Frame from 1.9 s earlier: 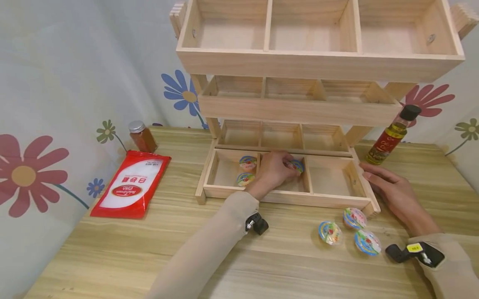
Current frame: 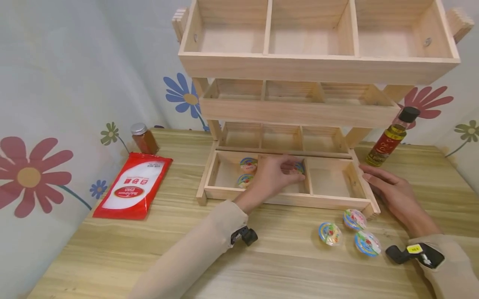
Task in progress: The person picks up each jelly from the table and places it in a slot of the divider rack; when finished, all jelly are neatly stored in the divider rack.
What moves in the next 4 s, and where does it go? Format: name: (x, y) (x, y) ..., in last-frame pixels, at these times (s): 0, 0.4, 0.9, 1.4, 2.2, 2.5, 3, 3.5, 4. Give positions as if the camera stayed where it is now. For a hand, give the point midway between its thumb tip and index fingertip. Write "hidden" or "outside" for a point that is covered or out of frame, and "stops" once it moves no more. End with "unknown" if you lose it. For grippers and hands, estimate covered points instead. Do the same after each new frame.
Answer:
left hand: (296, 169) (311, 188) (324, 209) (326, 225) (324, 232) stops

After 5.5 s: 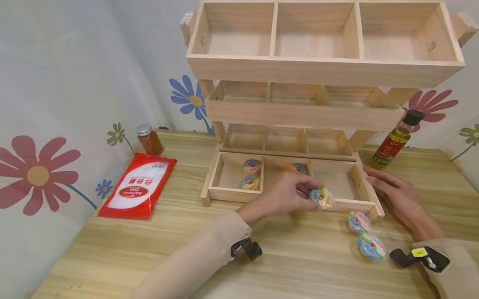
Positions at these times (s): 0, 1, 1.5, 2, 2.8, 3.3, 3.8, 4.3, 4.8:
yellow jelly cup with colorful lid: (322, 198) (300, 177) (300, 181) (299, 183) (299, 186) stops
left hand: (314, 198) (295, 177) (295, 182) stops

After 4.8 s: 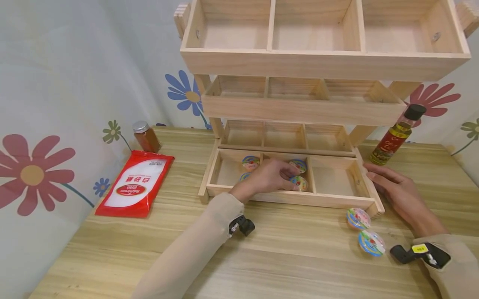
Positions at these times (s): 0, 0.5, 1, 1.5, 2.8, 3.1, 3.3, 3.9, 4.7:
left hand: (292, 181) (290, 173) (316, 179) (339, 194) (353, 212) (355, 213) (355, 214) (354, 216) (352, 219)

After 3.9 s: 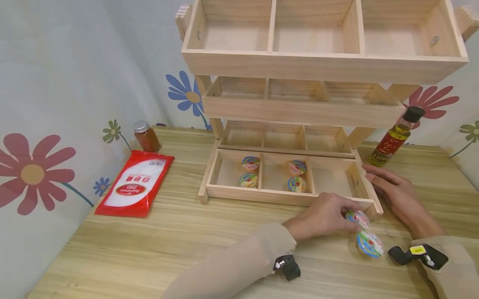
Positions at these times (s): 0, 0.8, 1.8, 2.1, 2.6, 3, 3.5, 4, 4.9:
pink jelly cup with colorful lid: (357, 219) (357, 220) (356, 220) (356, 219) (361, 213) (361, 197) (357, 181) (350, 172) (349, 168)
left hand: (353, 217) (351, 220) (350, 221) (350, 221) (354, 213) (355, 198) (351, 181) (345, 172) (342, 171)

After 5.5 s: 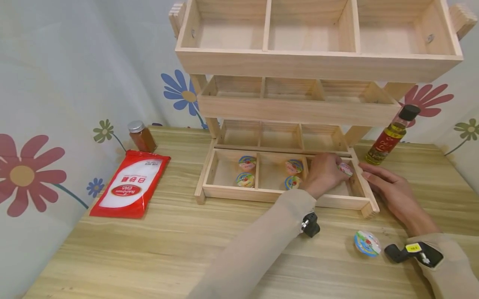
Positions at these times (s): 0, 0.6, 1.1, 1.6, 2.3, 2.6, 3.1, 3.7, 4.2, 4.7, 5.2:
left hand: (337, 172) (335, 174) (342, 171) (362, 190) (372, 222) (369, 230) (362, 235) (359, 239) stops

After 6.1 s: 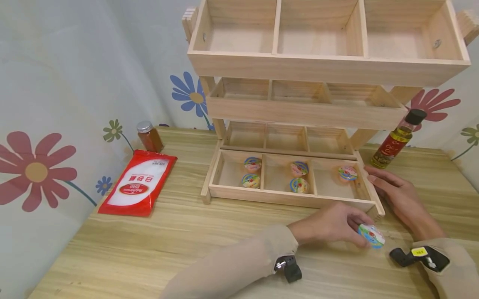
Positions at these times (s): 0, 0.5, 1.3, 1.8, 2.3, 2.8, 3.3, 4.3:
jelly cup with blue-green lid: (371, 236) (370, 212) (360, 189) (356, 188) (354, 187) (354, 189) stops
left hand: (363, 234) (362, 211) (352, 187) (350, 185) (347, 185) stops

